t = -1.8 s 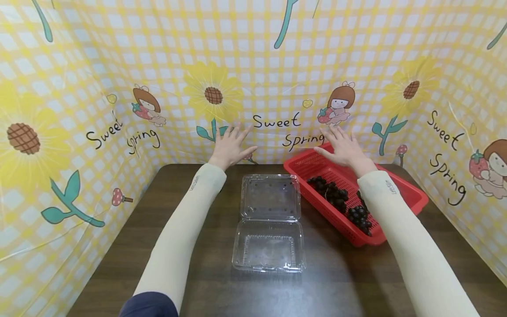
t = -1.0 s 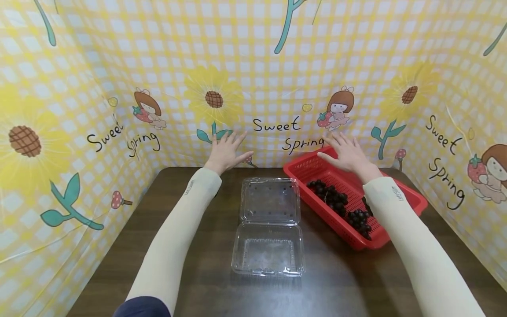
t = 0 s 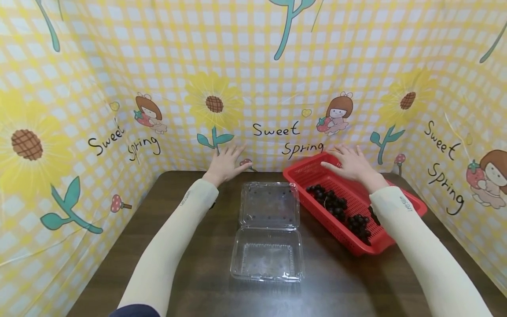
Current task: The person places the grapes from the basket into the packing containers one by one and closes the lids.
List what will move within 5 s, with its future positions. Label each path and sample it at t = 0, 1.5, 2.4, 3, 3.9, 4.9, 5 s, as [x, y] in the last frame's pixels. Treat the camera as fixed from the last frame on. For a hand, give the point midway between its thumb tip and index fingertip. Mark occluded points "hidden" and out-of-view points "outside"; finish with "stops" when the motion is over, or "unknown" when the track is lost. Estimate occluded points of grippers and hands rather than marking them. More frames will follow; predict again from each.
left hand: [241, 154] [234, 163] [232, 169] [231, 172] [227, 173] [227, 178] [228, 179]
right hand: [315, 158] [321, 156] [326, 156] [328, 158] [334, 160] [334, 165] [334, 165]

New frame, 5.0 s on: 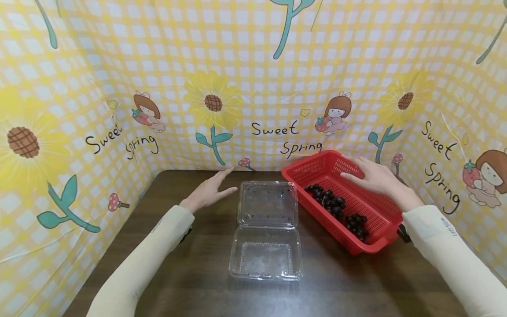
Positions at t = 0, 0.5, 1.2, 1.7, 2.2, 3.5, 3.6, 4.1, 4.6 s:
left hand: [226, 178] [227, 181] [227, 184] [227, 187] [227, 190] [228, 199] stops
right hand: [333, 164] [333, 167] [333, 167] [335, 169] [337, 173] [338, 180] [339, 181] [340, 184] [340, 187]

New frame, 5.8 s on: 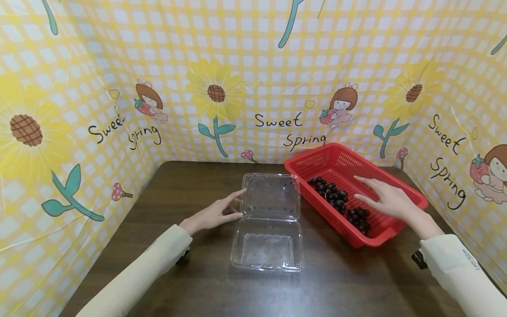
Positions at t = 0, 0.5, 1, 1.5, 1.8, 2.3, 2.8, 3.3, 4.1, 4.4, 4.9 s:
right hand: [345, 186] [345, 190] [346, 191] [347, 193] [348, 194] [348, 198] [346, 205] [343, 214] [344, 221] [345, 224] [346, 227]

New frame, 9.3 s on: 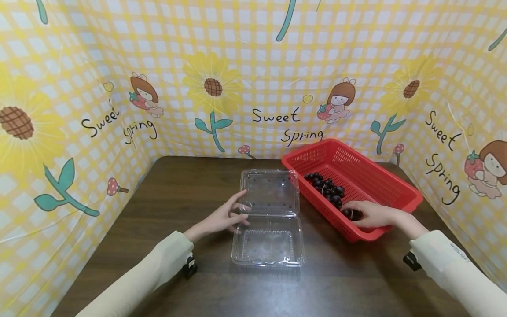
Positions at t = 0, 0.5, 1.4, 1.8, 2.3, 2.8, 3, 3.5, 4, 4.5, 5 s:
bunch of dark grapes: [353, 214] [353, 211] [352, 207] [351, 205] [351, 204] [351, 202] [351, 202] [352, 199] [354, 196] [354, 193] [354, 190]
right hand: [335, 217] [335, 213] [335, 206] [336, 203] [337, 202] [339, 196] [341, 193] [342, 190] [344, 186] [347, 181] [348, 177]

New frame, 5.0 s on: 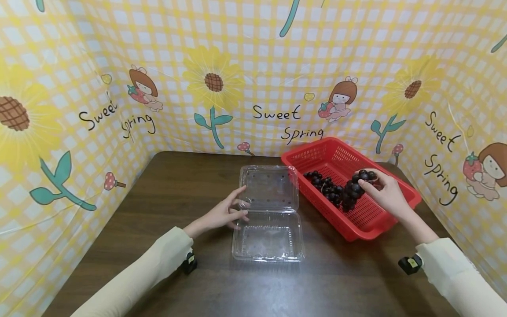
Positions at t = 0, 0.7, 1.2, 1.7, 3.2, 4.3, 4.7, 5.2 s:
bunch of dark grapes: [354, 189] [354, 185] [354, 182] [351, 181] [345, 179] [336, 180] [333, 182] [330, 184]
right hand: [348, 176] [350, 171] [351, 168] [349, 167] [343, 164] [332, 165] [328, 167] [325, 169]

